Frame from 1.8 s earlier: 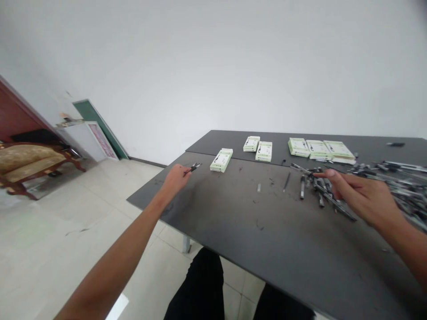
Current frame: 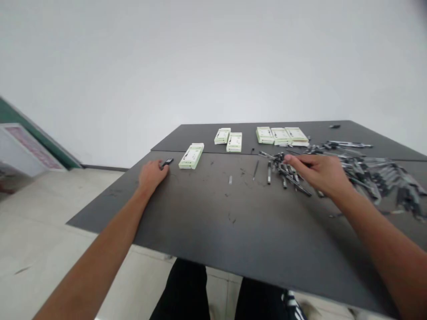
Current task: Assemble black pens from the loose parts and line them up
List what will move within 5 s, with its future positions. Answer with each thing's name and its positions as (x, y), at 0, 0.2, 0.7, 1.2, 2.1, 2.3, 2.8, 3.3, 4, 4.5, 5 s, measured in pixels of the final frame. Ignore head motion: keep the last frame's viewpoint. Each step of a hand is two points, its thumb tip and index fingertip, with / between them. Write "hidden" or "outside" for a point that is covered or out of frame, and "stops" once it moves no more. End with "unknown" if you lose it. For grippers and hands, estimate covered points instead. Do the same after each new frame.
clear pen barrel with black grip: hidden hidden hidden (270, 170) (223, 158) (218, 156) (235, 173) (244, 180) (241, 179) stops
thin ink refill: (256, 169) (256, 169) (256, 169) (256, 169) (256, 169) (257, 168) (262, 145) (274, 151) (254, 167) stops
left hand: (169, 167)/(164, 163) (170, 165)/(163, 162) (195, 153)/(193, 144) (250, 170)/(250, 171) (227, 156)/(229, 166) (222, 154)/(224, 163) (242, 172)/(240, 180) (251, 183)/(250, 184) (250, 181)/(250, 181) stops
right hand: (288, 160)/(290, 163) (297, 159)/(300, 160) (293, 183)/(296, 183) (270, 174)/(271, 180) (252, 166)/(261, 169) (257, 168)/(264, 168) (263, 142)/(266, 152) (280, 151)/(279, 156) (263, 164)/(264, 157) (298, 152)/(302, 155) (307, 176)/(306, 175)

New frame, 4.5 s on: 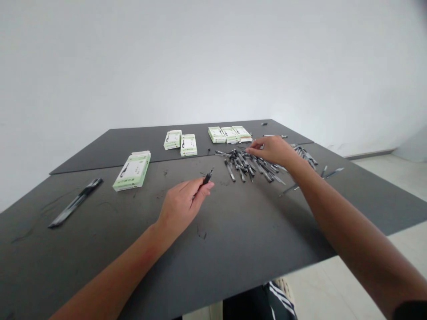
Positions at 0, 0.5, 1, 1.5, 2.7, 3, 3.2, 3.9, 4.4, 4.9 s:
clear pen barrel with black grip: (199, 188) (200, 191) (204, 195) (208, 198) (212, 199) (210, 200) (212, 199) (216, 201) stops
thin ink refill: (211, 172) (211, 174) (215, 179) (219, 184) (224, 187) (222, 189) (224, 188) (229, 190) stops
left hand: (211, 186)/(210, 187) (211, 189)/(211, 188) (214, 194)/(215, 192) (219, 197)/(214, 198) (224, 201)/(218, 200) (221, 203)/(216, 200) (223, 203)/(219, 200) (226, 203)/(222, 203) stops
right hand: (248, 149)/(250, 151) (257, 169)/(256, 168) (255, 173)/(252, 172) (256, 168)/(252, 164) (271, 163)/(269, 163) (264, 156)/(262, 157) (264, 156)/(262, 157) (263, 161)/(258, 159) stops

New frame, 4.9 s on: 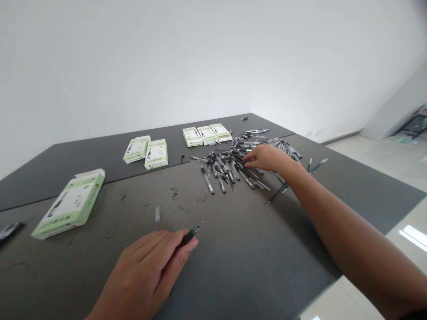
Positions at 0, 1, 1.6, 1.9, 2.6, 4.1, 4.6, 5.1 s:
clear pen barrel with black grip: (181, 244) (188, 240) (188, 243) (189, 242) (192, 242) (185, 242) (187, 248) (189, 245)
thin ink refill: (199, 226) (206, 220) (207, 223) (207, 222) (209, 222) hidden hidden hidden
small silver pen tip: hidden (213, 172) (201, 220) (198, 224) (203, 225) (181, 215) (183, 216) (188, 214)
left hand: (193, 248)/(191, 243) (195, 245)/(191, 252) (195, 248)/(190, 254) (195, 247)/(192, 250) (196, 246)/(191, 255) (192, 242)/(201, 260) (193, 244)/(205, 266) (195, 244)/(206, 265)
right hand: (247, 165)/(243, 162) (215, 171)/(217, 173) (205, 232)/(197, 221) (206, 229)/(189, 224) (211, 230)/(199, 230) (180, 225)/(160, 222) (180, 221)/(151, 232) (174, 234)/(163, 240)

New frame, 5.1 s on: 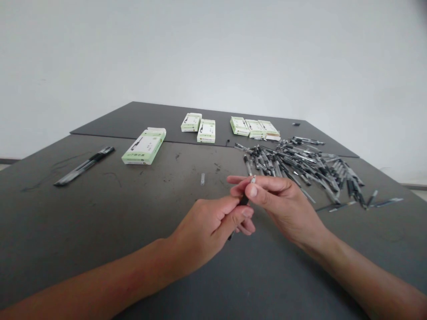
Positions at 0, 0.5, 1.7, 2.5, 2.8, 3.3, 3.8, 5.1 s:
clear pen cap with black clip: hidden hidden hidden hidden hidden hidden (279, 146) (252, 174)
right hand: (246, 189)/(235, 190) (249, 186)/(234, 183) (299, 156)/(309, 164) (293, 175)/(292, 174) (293, 172)/(292, 171) (286, 165)/(286, 167) (281, 149)/(274, 151) (256, 172)/(243, 169)

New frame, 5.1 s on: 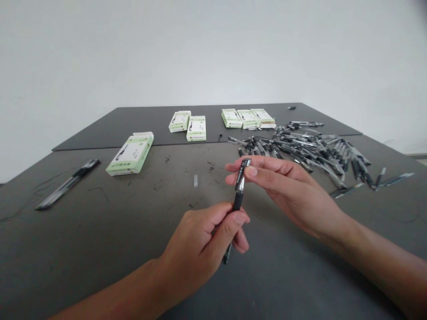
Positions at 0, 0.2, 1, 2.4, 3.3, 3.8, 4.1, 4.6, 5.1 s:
clear pen barrel with black grip: (234, 216) (234, 216) (223, 201) (90, 140) (83, 180) (90, 178) (89, 176) (83, 176) (84, 176)
clear pen cap with black clip: (242, 173) (240, 178) (236, 175) (118, 120) hidden hidden hidden hidden hidden
left hand: (243, 214)/(247, 235) (242, 211)/(246, 231) (231, 200)/(230, 228) (112, 140)/(114, 141) (93, 181)/(87, 177) (98, 181)/(92, 177) (97, 180)/(90, 176) (87, 178)/(77, 174) (88, 179)/(79, 174)
right hand: (246, 170)/(231, 168) (239, 178)/(227, 175) (235, 200)/(222, 161) (244, 177)/(254, 127) (245, 186)/(237, 155) (243, 189)/(235, 161) (242, 193)/(232, 167) (241, 196)/(231, 169) (239, 196)/(231, 169)

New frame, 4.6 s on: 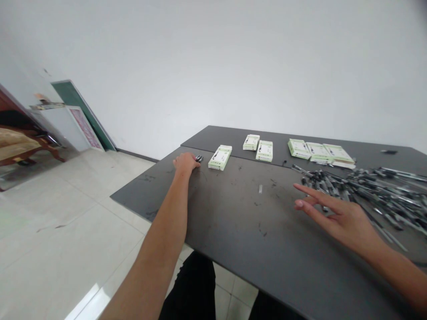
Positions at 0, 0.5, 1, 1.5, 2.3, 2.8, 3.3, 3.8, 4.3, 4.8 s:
clear pen barrel with black grip: hidden hidden hidden hidden hidden hidden hidden hidden (291, 191) (276, 184)
left hand: (197, 163)/(192, 159) (196, 163)/(192, 159) (197, 162)/(192, 159) (205, 149)/(197, 140) (245, 158)/(247, 150) (252, 164)/(254, 157) (256, 168)/(257, 162) (260, 167)/(259, 165) (293, 184)/(291, 186) (285, 177)/(281, 192)
right hand: (302, 205)/(296, 185) (300, 206)/(296, 185) (301, 205)/(297, 184) (346, 180)/(349, 178) (347, 189)/(353, 194) (340, 192)/(352, 199) (341, 190)/(348, 197) (339, 189)/(348, 198) (294, 195)/(293, 199) (332, 189)/(336, 195)

